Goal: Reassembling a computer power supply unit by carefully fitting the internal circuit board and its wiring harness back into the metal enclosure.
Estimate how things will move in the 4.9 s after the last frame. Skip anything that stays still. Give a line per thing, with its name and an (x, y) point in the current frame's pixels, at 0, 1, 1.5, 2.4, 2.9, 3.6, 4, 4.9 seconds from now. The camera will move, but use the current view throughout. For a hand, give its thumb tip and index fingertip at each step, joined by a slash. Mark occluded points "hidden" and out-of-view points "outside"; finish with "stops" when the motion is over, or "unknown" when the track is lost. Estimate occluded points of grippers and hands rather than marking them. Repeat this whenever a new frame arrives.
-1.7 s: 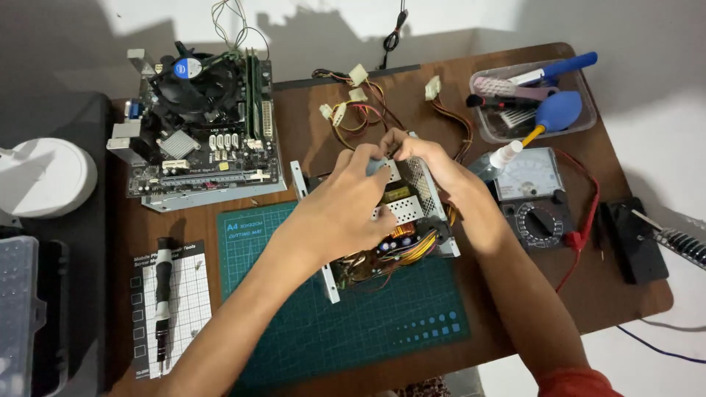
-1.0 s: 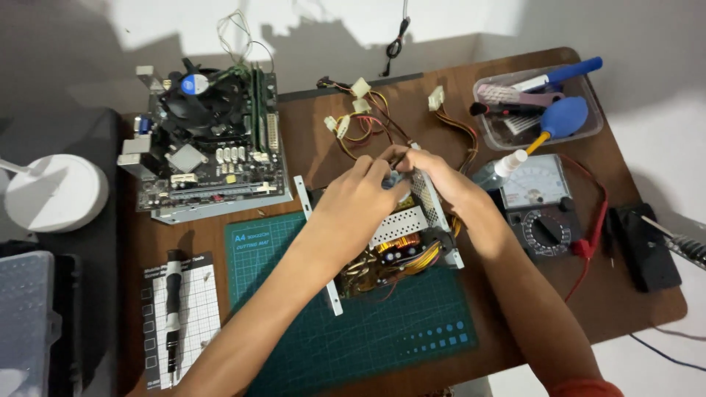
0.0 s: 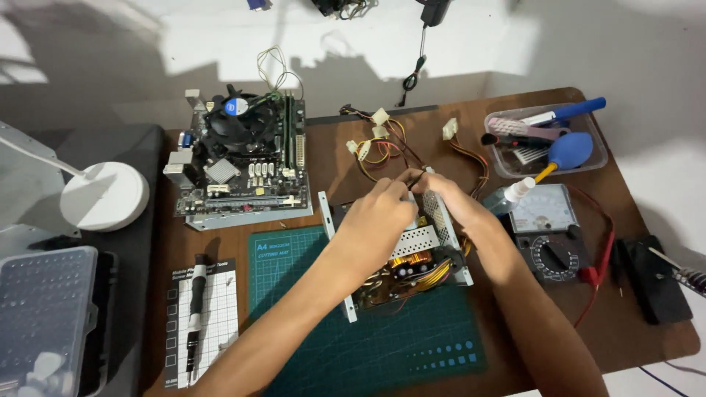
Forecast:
light blue cleaning cloth: (409, 198) (409, 192) (412, 207) (408, 202) (408, 198) (422, 200) (410, 195) (382, 185)
left hand: (383, 219)/(400, 216) (383, 209)/(401, 208) (388, 214)/(394, 219) (383, 204)/(380, 217) (391, 213)/(402, 212) (391, 215)/(408, 219) (351, 221)/(365, 227) (360, 194)/(376, 191)
right hand: (414, 177)/(404, 176) (408, 182)/(390, 178) (413, 168)/(392, 182) (411, 174)/(393, 184) (405, 171)/(393, 178) (415, 173)/(393, 181) (412, 174)/(390, 187) (404, 171)/(384, 181)

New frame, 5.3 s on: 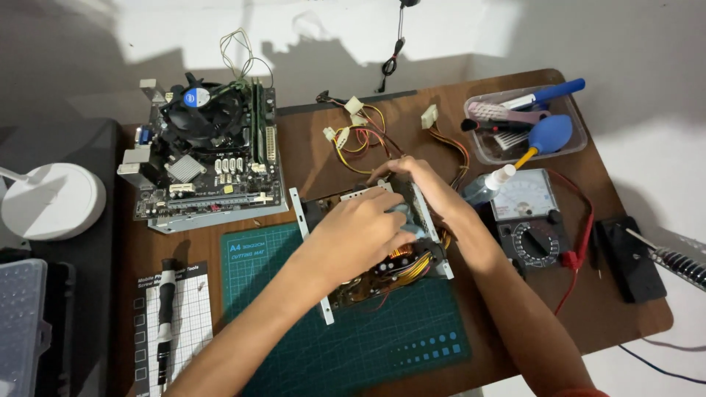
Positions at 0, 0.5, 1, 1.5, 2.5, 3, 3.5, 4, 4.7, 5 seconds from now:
light blue cleaning cloth: (407, 221) (409, 222) (411, 223) (402, 226) (387, 229) (379, 230) (379, 253) (388, 246) (401, 237) (412, 219)
left hand: (405, 236)/(400, 222) (380, 238)/(410, 225) (392, 248)/(401, 244) (365, 240)/(378, 245) (374, 246)/(378, 249) (355, 261)/(364, 262) (355, 254)/(369, 246) (381, 232)/(394, 227) (388, 237)/(393, 223) (402, 228)/(404, 208)

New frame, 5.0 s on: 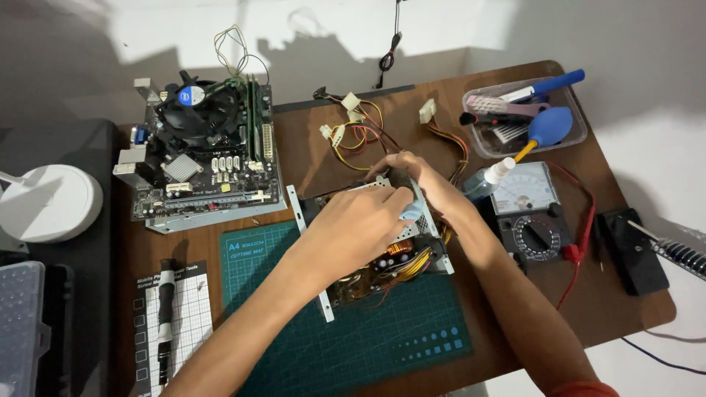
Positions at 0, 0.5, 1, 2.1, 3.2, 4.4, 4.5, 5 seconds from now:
light blue cleaning cloth: (410, 213) (403, 212) (407, 216) (405, 222) hidden (407, 234) stops
left hand: (401, 222)/(402, 202) (379, 230)/(396, 221) (365, 241)/(384, 237) (388, 226)/(413, 196) (385, 240)/(386, 226) (387, 235)/(399, 225) (390, 228)/(403, 222) (382, 227)/(408, 219)

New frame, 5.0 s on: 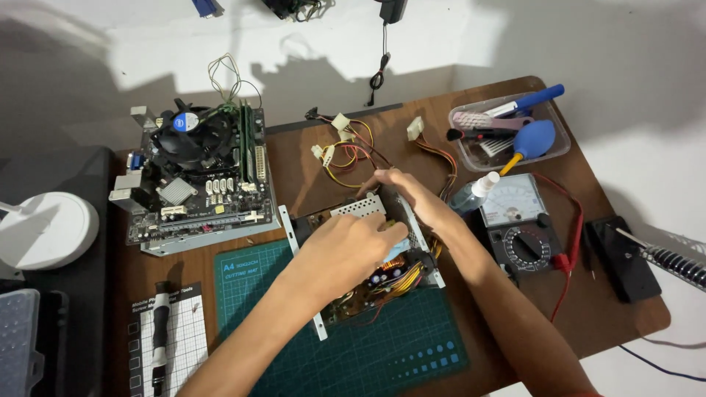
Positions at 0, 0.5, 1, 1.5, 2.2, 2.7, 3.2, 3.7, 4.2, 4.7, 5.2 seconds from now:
light blue cleaning cloth: (396, 245) (397, 241) (404, 244) (410, 244) (397, 234) hidden hidden hidden (358, 224) (368, 203) (357, 198)
left hand: (373, 244)/(398, 235) (390, 271)/(391, 247) (377, 250)/(392, 239) (401, 252)/(400, 240) (380, 249)/(396, 247) (345, 257)/(360, 267) (361, 252)/(384, 250) (344, 211)/(362, 211) (337, 219)/(346, 226) (358, 220)/(352, 202) (346, 216)/(367, 208)
right hand: (379, 170)/(353, 190) (376, 172)/(356, 191) (377, 172)/(360, 189) (379, 170)/(360, 186) (377, 170)/(361, 184) (373, 172)/(354, 191) (378, 172)/(358, 189) (365, 169)/(349, 182) (369, 171)/(350, 188) (368, 169)/(354, 173) (370, 169)/(352, 180)

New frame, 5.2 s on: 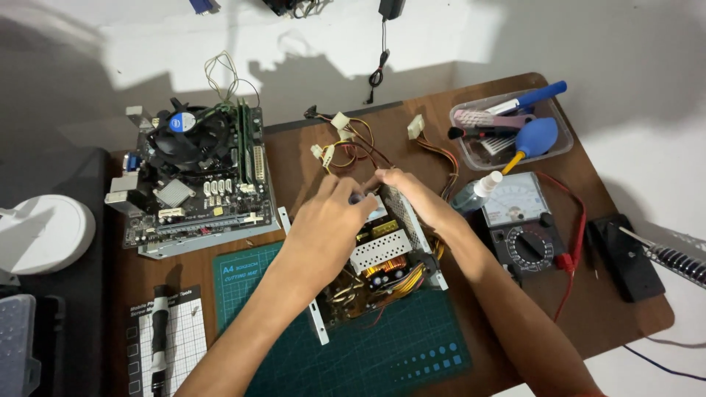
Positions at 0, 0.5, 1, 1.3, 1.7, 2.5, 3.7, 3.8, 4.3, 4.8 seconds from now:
light blue cleaning cloth: (357, 198) (359, 202) (371, 200) (366, 202) (367, 194) (378, 207) (367, 198) (369, 202) (382, 204) (377, 214)
left hand: (346, 217)/(368, 209) (343, 215)/(369, 216) (358, 217)/(386, 206) (357, 219)/(379, 214) (360, 214)/(375, 207) (359, 215)/(380, 198) (363, 215)/(372, 201) (366, 212)/(372, 199) (384, 210)/(370, 206) (371, 230)/(369, 205)
right hand: (370, 168)/(352, 180) (372, 169)/(354, 176) (388, 168)/(368, 175) (375, 170)/(364, 170) (382, 178)/(371, 174) (374, 172)/(358, 177) (370, 169)/(361, 159) (373, 167)/(363, 161) (378, 163)/(368, 170) (364, 164)/(363, 166)

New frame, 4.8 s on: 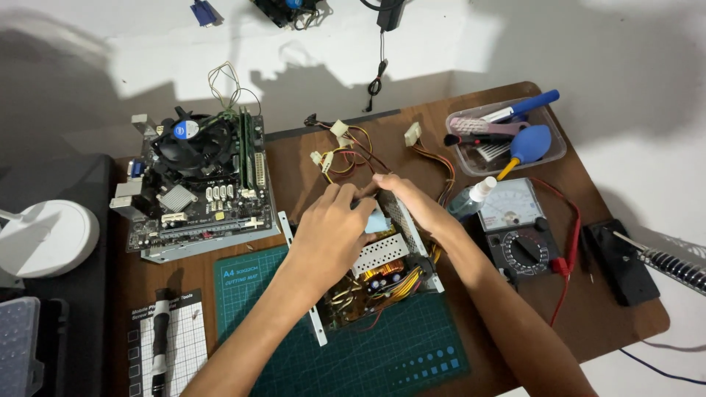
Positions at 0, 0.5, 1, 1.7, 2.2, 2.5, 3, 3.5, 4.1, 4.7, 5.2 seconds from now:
light blue cleaning cloth: (375, 219) (380, 213) (382, 213) (375, 209) (382, 225) (380, 237) stops
left hand: (369, 235)/(367, 211) (356, 221)/(368, 206) (359, 221)/(364, 208) (376, 240)/(373, 236) (386, 249)/(382, 250) (399, 239)/(394, 240) (390, 234)/(355, 246) (377, 224)/(374, 223) (358, 226)/(374, 219) (355, 218)/(367, 221) (362, 233)/(385, 215)
right hand: (362, 170)/(361, 173) (376, 176)/(360, 175) (379, 181)/(370, 173) (380, 176)/(370, 179) (359, 177)/(351, 187) (372, 177)/(353, 198) (368, 178)/(353, 198) (366, 176)/(352, 193) (369, 176)/(355, 189) (365, 175)/(352, 193) (375, 171)/(358, 191)

